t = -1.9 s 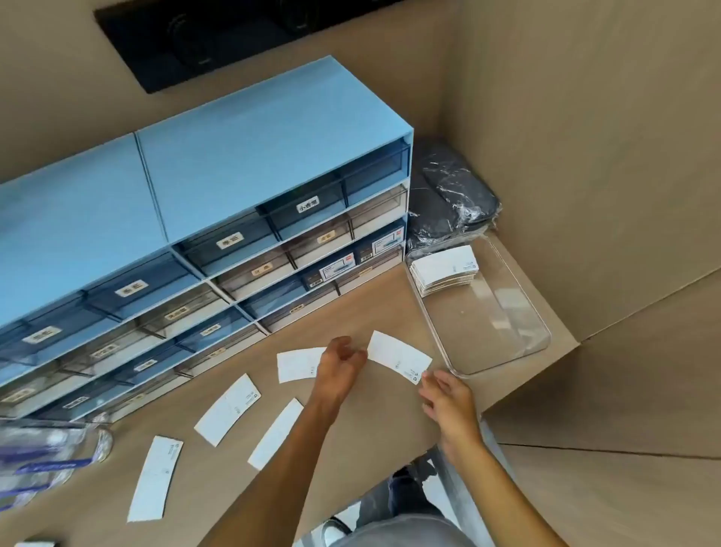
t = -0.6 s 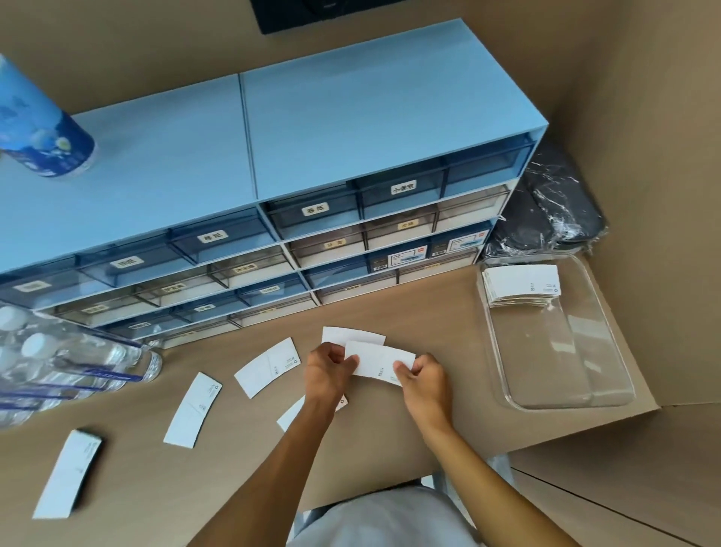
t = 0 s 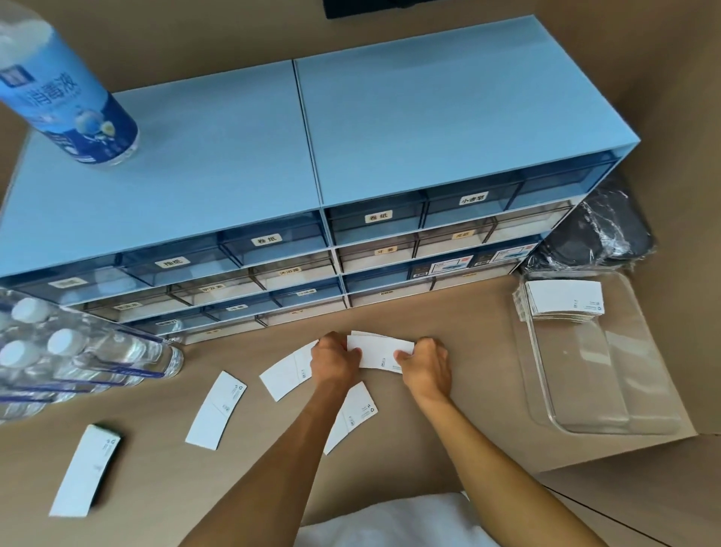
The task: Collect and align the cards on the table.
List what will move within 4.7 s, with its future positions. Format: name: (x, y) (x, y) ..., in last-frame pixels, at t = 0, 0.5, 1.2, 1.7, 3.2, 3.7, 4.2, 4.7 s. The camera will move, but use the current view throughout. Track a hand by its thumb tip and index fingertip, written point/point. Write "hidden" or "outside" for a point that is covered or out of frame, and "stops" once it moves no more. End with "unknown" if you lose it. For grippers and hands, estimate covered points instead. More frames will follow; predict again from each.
white curved card: (381, 352) (381, 350) (334, 393) (335, 414) (297, 366) (286, 379) (216, 415) (208, 423)
left hand: (356, 349)/(348, 346) (361, 349)/(348, 340) (315, 404)/(304, 417) (317, 425)/(308, 429) (275, 369)/(266, 374) (266, 387)/(254, 395) (204, 436)/(194, 451) (194, 441)/(188, 461)
right hand: (400, 350)/(413, 351) (399, 350)/(412, 351) (351, 378)/(366, 377) (351, 394)/(364, 383) (312, 351)/(329, 344) (299, 364)/(308, 358) (220, 396)/(235, 380) (218, 396)/(229, 376)

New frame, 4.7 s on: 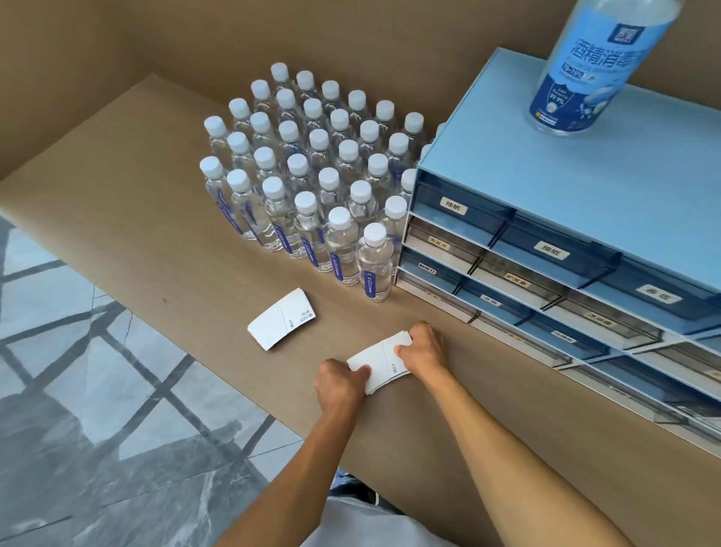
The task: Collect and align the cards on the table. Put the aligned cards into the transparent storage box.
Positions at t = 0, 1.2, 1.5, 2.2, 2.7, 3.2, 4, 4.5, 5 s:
white curved card: (381, 361) (556, 457) (569, 474) (568, 477) (566, 472) (558, 470) (557, 470) (558, 470) (568, 476)
left hand: (367, 367)/(357, 379) (533, 448)/(526, 441) (545, 474)/(534, 451) (544, 448)/(547, 453) (540, 439)/(552, 453) (532, 437)/(542, 442) (531, 439)/(543, 441) (548, 453)/(543, 445) (552, 467)/(544, 454)
right hand: (397, 346)/(411, 337) (588, 471)/(590, 477) (594, 499)/(605, 496) (610, 490)/(597, 489) (603, 482)/(598, 478) (601, 486)/(590, 469) (599, 484)/(582, 465) (601, 485)/(584, 467) (596, 491)/(597, 484)

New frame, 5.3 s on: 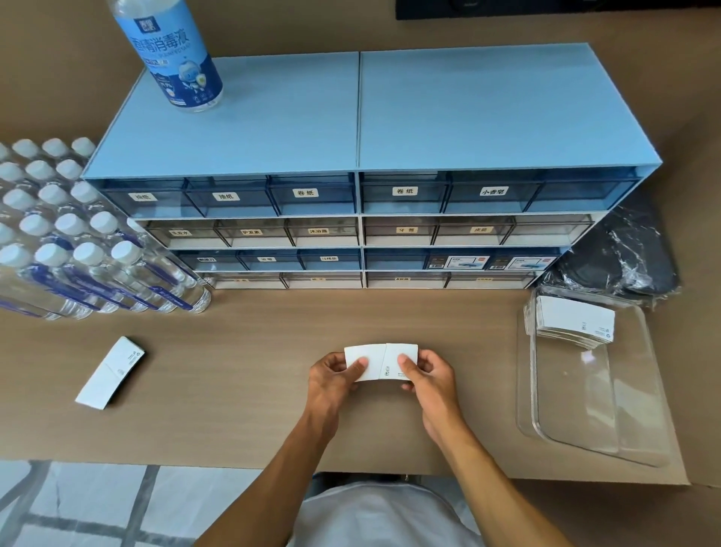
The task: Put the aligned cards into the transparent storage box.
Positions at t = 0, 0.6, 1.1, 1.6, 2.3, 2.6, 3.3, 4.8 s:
white curved card: (381, 362) (288, 361) (139, 380) (107, 378) (103, 373) (110, 371) (224, 353) (363, 366)
small stack of white curved cards: (109, 372) (109, 372) (109, 372) (109, 372) (110, 353) (118, 349) (238, 330) hidden
left hand: (366, 360)/(360, 361) (272, 367)/(266, 370) (121, 390)/(115, 406) (90, 390)/(77, 406) (81, 380)/(78, 396) (84, 377)/(89, 391) (207, 355)/(205, 355) (352, 383)/(341, 355)
right hand: (400, 357)/(402, 357) (304, 353)/(308, 353) (153, 366)/(159, 356) (116, 362)/(135, 356) (114, 360)/(131, 350) (118, 359)/(147, 337) (237, 344)/(249, 342) (376, 383)/(387, 345)

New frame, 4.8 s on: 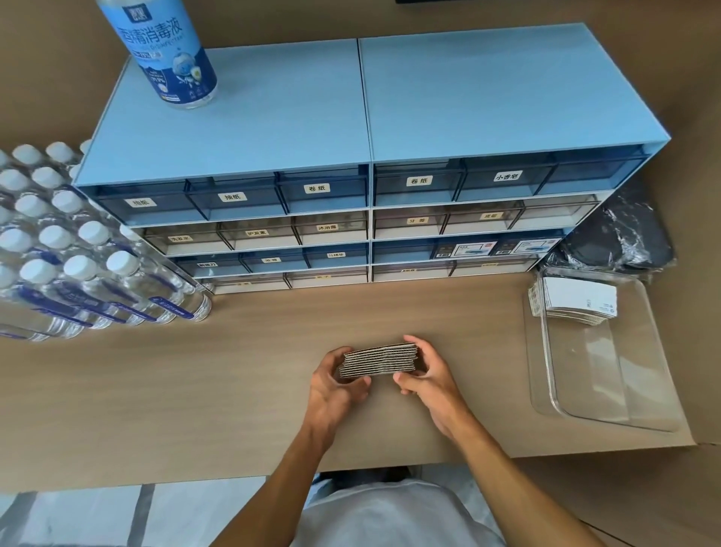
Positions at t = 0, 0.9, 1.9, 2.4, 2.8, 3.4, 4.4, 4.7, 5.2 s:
white curved card: (379, 361) (377, 359) (377, 359) (377, 359) (378, 358) (373, 362) (383, 334) (385, 336) (393, 329)
left hand: (369, 379)/(355, 352) (354, 349)/(359, 348) (344, 345)/(359, 347) (346, 346)/(360, 343) (345, 344)/(361, 356) (380, 382)/(364, 355) (379, 336)/(377, 332) (379, 343)/(377, 339) (381, 334)/(380, 331)
right hand: (393, 377)/(400, 338) (404, 340)/(393, 339) (401, 341)/(390, 348) (404, 337)/(390, 347) (403, 336)/(391, 350) (403, 337)/(392, 352) (398, 333)/(395, 326) (398, 335)/(396, 332) (407, 331)/(405, 328)

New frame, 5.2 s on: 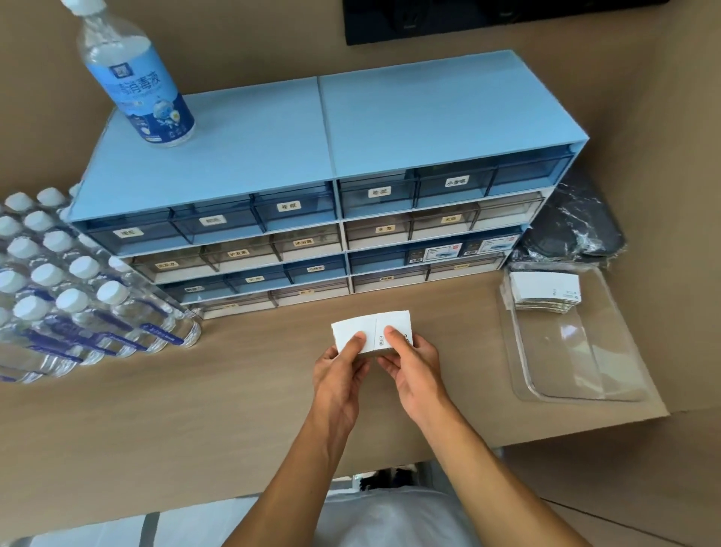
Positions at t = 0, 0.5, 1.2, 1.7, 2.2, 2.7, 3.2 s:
white curved card: (372, 332) (477, 327) (582, 312) (561, 318) (549, 316) stops
left hand: (362, 337)/(361, 336) (468, 328)/(460, 326) (583, 314)/(571, 314) (560, 319)/(553, 324) (551, 315)/(549, 329) (548, 314)/(535, 338) (547, 315)/(540, 338)
right hand: (385, 331)/(383, 329) (492, 328)/(490, 323) (596, 313)/(584, 313) (573, 316)/(558, 326) (558, 317)/(538, 332) (552, 317)/(540, 335) (558, 318)/(547, 336)

